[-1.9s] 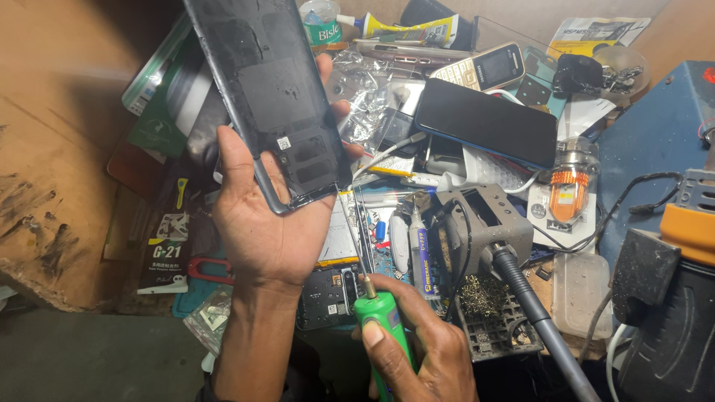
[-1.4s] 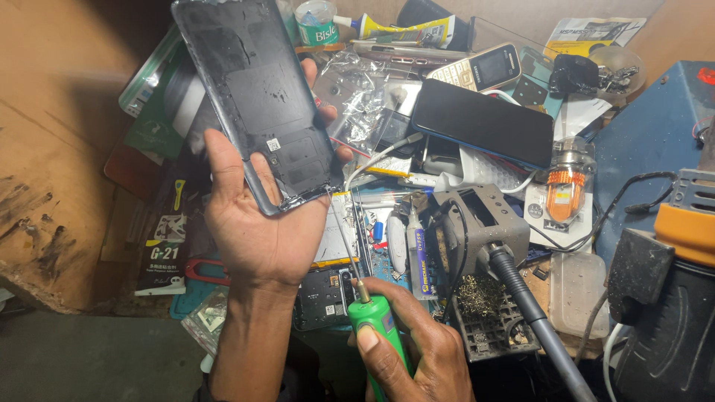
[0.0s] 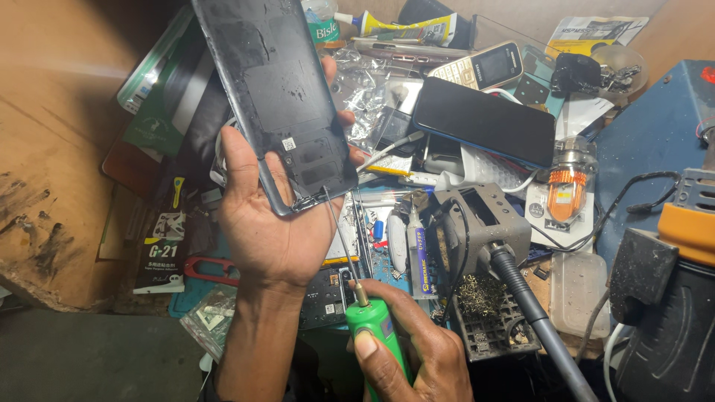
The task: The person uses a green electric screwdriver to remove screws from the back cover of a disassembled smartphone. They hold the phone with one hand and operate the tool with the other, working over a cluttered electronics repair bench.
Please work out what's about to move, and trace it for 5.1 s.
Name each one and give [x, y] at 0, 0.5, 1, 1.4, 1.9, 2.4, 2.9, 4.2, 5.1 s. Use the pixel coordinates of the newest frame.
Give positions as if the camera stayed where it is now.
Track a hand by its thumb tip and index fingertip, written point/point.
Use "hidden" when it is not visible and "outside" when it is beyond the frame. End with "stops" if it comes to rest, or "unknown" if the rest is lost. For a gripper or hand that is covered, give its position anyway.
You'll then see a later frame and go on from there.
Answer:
green electric screwdriver: [375, 335] [371, 340] [369, 340] [385, 332] [379, 334] [376, 334] [377, 334] [390, 328] [389, 329]
dark smartphone back cover: [275, 89] [285, 92] [289, 91] [282, 89] [284, 91] [286, 89] [274, 87] [256, 84] [261, 86]
left hand: [215, 127]/[289, 72] [227, 127]/[301, 74] [229, 125]/[306, 72] [219, 122]/[296, 68] [222, 126]/[298, 71] [222, 124]/[298, 70] [212, 126]/[290, 69] [198, 123]/[268, 65] [200, 118]/[270, 60]
right hand: [364, 336]/[364, 288] [356, 342]/[357, 292] [354, 345]/[353, 295] [371, 325]/[371, 282] [367, 336]/[369, 284] [364, 333]/[363, 288] [366, 336]/[367, 287] [377, 319]/[381, 280] [374, 322]/[375, 283]

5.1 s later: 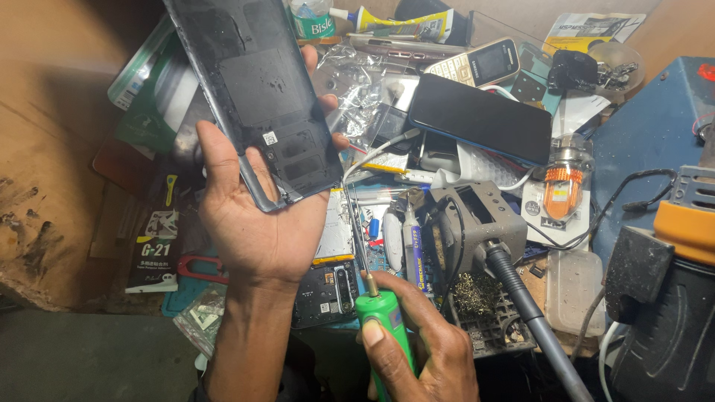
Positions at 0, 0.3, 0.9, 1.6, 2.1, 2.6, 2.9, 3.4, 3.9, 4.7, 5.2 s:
green electric screwdriver: [384, 329] [382, 332] [385, 330] [366, 341] [361, 346] [384, 325] [389, 319] stops
dark smartphone back cover: [254, 85] [257, 85] [262, 86] [252, 87] [278, 93] [322, 111] [373, 128] [412, 160] [411, 165] [385, 175] [381, 180]
left hand: [192, 118]/[262, 59] [191, 118]/[264, 60] [199, 122]/[273, 65] [190, 124]/[264, 68] [213, 122]/[293, 73] [275, 128]/[345, 96] [321, 146]/[380, 130] [362, 170]/[345, 128] [373, 182]/[390, 181] [353, 184]/[366, 184] [344, 180]/[362, 181]
right hand: [369, 323]/[371, 282] [367, 326]/[371, 285] [368, 327]/[372, 284] [349, 345]/[351, 296] [350, 355]/[349, 298] [370, 322]/[378, 272] [382, 322]/[388, 253] [381, 331]/[380, 251] [381, 331]/[379, 253] [376, 328]/[381, 265] [374, 332]/[381, 269]

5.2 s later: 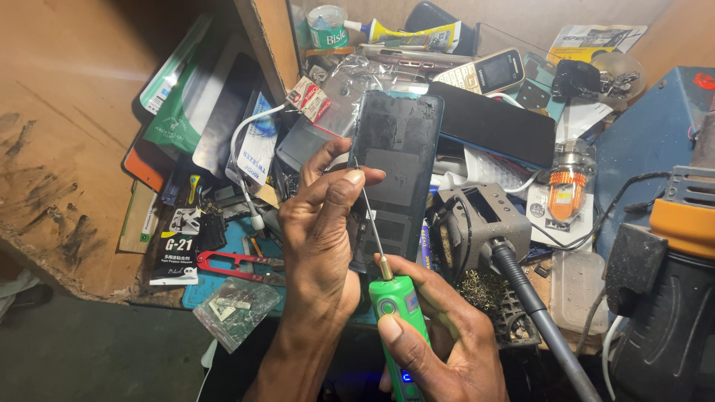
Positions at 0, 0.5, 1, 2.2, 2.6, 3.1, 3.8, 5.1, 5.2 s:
green electric screwdriver: [400, 316] [399, 316] [396, 321] [398, 324] [397, 329] [402, 326] [395, 331] [391, 392] [391, 391]
dark smartphone back cover: [391, 182] [392, 185] [400, 191] [348, 129] [375, 107] [370, 104] [375, 131] stops
left hand: [358, 181]/[373, 182] [353, 179]/[370, 181] [369, 171]/[348, 146] [335, 177]/[314, 149] [363, 142]/[340, 108] [358, 154]/[341, 115] [332, 189]/[349, 180] [364, 255]/[319, 235] [364, 254]/[322, 233]
right hand: [383, 325]/[390, 267] [381, 324]/[385, 269] [374, 324]/[388, 270] [390, 328]/[389, 267] [390, 334]/[384, 272] [397, 331]/[393, 267] [396, 328]/[386, 264] [393, 395]/[373, 341] [394, 393]/[376, 341]

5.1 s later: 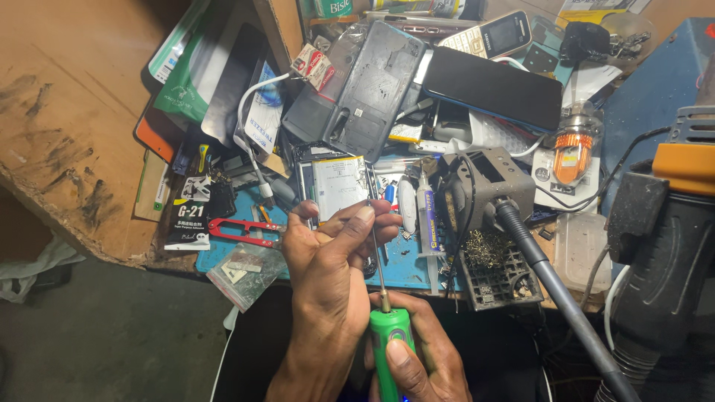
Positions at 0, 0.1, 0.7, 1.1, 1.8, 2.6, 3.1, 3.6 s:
green electric screwdriver: [393, 345] [394, 345] [403, 341] [393, 344] [389, 344] [393, 351] [395, 352] [410, 340]
left hand: [365, 212]/[322, 197] [365, 211]/[325, 195] [382, 215]/[392, 210] [373, 211]/[388, 210] [371, 205]/[388, 205] [373, 216]/[389, 223] [383, 219]/[396, 221] [379, 211]/[375, 204]
right hand: [395, 344]/[376, 301] [396, 343]/[379, 301] [392, 336]/[393, 294] [364, 340]/[391, 294] [366, 343]/[392, 297] [372, 346]/[395, 305] [376, 347]/[397, 305] [375, 340]/[404, 289]

